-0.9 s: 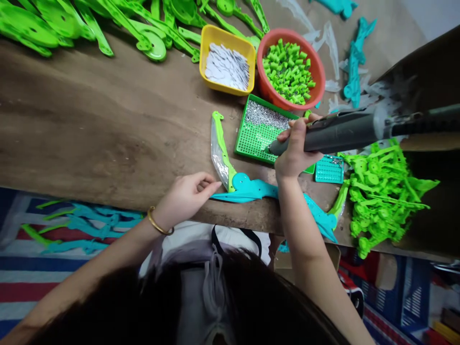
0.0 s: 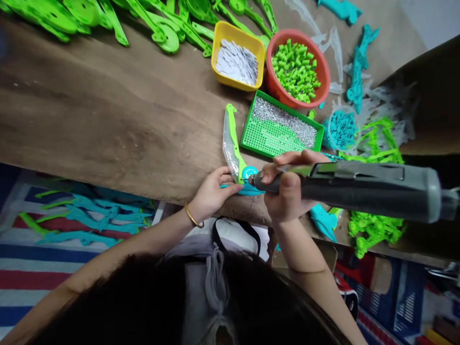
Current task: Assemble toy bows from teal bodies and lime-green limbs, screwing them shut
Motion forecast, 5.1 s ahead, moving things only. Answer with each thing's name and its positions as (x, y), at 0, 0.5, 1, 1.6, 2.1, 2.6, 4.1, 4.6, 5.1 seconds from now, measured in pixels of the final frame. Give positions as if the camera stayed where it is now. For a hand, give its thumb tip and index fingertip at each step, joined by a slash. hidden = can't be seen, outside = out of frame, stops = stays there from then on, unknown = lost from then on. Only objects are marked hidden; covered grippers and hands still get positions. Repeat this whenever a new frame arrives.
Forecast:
grey electric screwdriver: (352, 187) (319, 190) (340, 127) (334, 132) (328, 203) (342, 207) (375, 188) (362, 181) (350, 176)
teal toy bow with lime-green limbs: (259, 187) (252, 184) (285, 177) (286, 181) (243, 179) (248, 176) (272, 181) (251, 177) (263, 176)
left hand: (249, 187)/(239, 173) (247, 187)/(238, 172) (233, 179)/(224, 166) (225, 180)/(219, 181) (223, 181)/(212, 176) (227, 180)/(219, 176) (237, 166)/(231, 160) (231, 183)/(226, 182) (224, 161)/(220, 163)
right hand: (283, 181)/(299, 155) (265, 181)/(282, 155) (309, 118)/(313, 106) (308, 115)/(317, 113) (251, 190)/(268, 156) (267, 195)/(255, 165) (314, 171)/(333, 156) unknown

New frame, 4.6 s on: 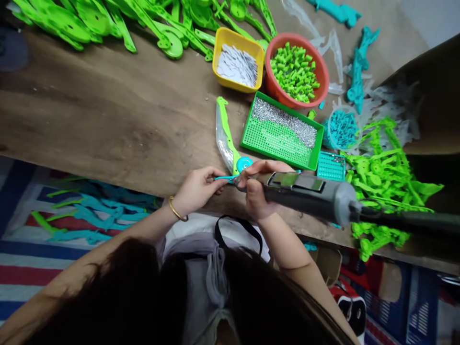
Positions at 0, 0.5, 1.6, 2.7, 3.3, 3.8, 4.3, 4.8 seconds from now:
grey electric screwdriver: (355, 172) (343, 167) (335, 122) (349, 161) (349, 132) (377, 166) (348, 157) (350, 137)
teal toy bow with lime-green limbs: (248, 171) (260, 170) (260, 170) (277, 171) (291, 176) (288, 178) (283, 173) (285, 176)
left hand: (230, 180)/(226, 180) (224, 159)/(221, 161) (265, 131)/(266, 129) (259, 181)/(254, 166) (259, 178)/(255, 170) (263, 179)/(258, 170) (260, 178)/(253, 170) (260, 181)/(258, 173)

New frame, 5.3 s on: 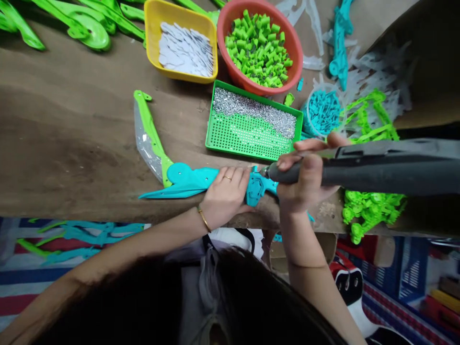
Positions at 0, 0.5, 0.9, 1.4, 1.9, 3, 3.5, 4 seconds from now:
grey electric screwdriver: (370, 169) (354, 153) (346, 145) (379, 151) (359, 217) (344, 128) (379, 196) (349, 189)
left hand: (255, 211)/(250, 169) (255, 206)/(250, 170) (256, 204)/(252, 165) (258, 203)/(252, 165) (262, 200)/(253, 165) (259, 187)/(249, 175) stops

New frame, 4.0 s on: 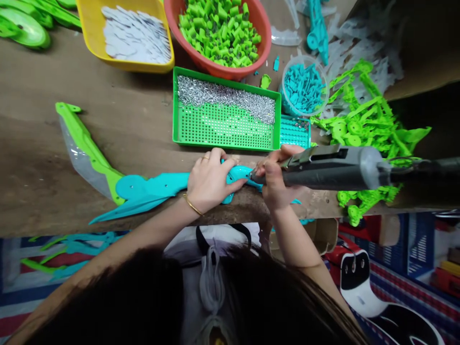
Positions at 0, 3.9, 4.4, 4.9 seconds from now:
grey electric screwdriver: (323, 169) (343, 107) (343, 108) (408, 206)
teal toy bow with lime-green limbs: (229, 180) (232, 188) (232, 188) (243, 189)
left hand: (243, 179)/(234, 167) (301, 204)/(310, 219) (248, 165)/(255, 167) (259, 181)/(258, 181)
right hand: (267, 162)/(278, 145) (311, 94)/(308, 95) (313, 98)/(309, 97) (353, 185)/(368, 177)

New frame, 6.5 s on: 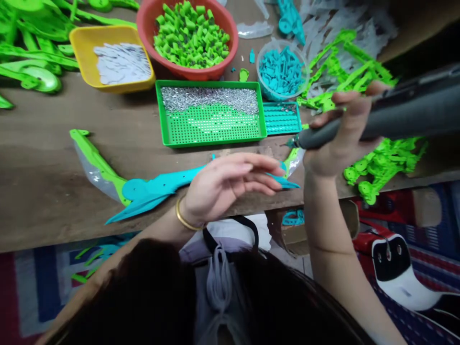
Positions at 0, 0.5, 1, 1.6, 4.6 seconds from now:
grey electric screwdriver: (392, 113) (425, 204) (379, 184) (313, 74) (348, 105)
teal toy bow with lime-green limbs: (208, 174) (223, 175) (220, 171) (181, 174) (183, 170)
left hand: (254, 164)/(282, 172) (276, 190)/(272, 170) (268, 188)/(272, 164) (244, 199)/(246, 166) unknown
right hand: (363, 95)/(369, 85) (360, 186)/(374, 175) (322, 178)/(331, 166) (276, 73)/(271, 71) (324, 96)/(329, 83)

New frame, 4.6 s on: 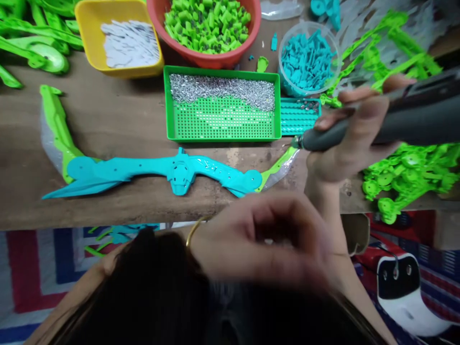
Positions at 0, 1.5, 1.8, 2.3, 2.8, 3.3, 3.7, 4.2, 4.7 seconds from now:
grey electric screwdriver: (395, 115) (347, 57) (348, 47) outside (451, 73) hidden hidden hidden hidden
teal toy bow with lime-green limbs: (181, 172) (180, 170) (179, 171) (169, 175) (171, 174) (172, 178) (172, 178) (168, 182) (148, 273)
green perforated screw tray: (223, 104) (223, 104) (223, 104) (223, 104) (223, 104) (224, 113) (226, 111) (223, 123) (223, 123)
right hand: (364, 100)/(372, 83) (270, 83)/(280, 56) (289, 73)/(290, 57) (378, 85)/(390, 71) (344, 90)/(338, 92) (387, 82)/(381, 84) (377, 99)/(377, 99) (280, 195)/(303, 167) (308, 239)/(315, 226)

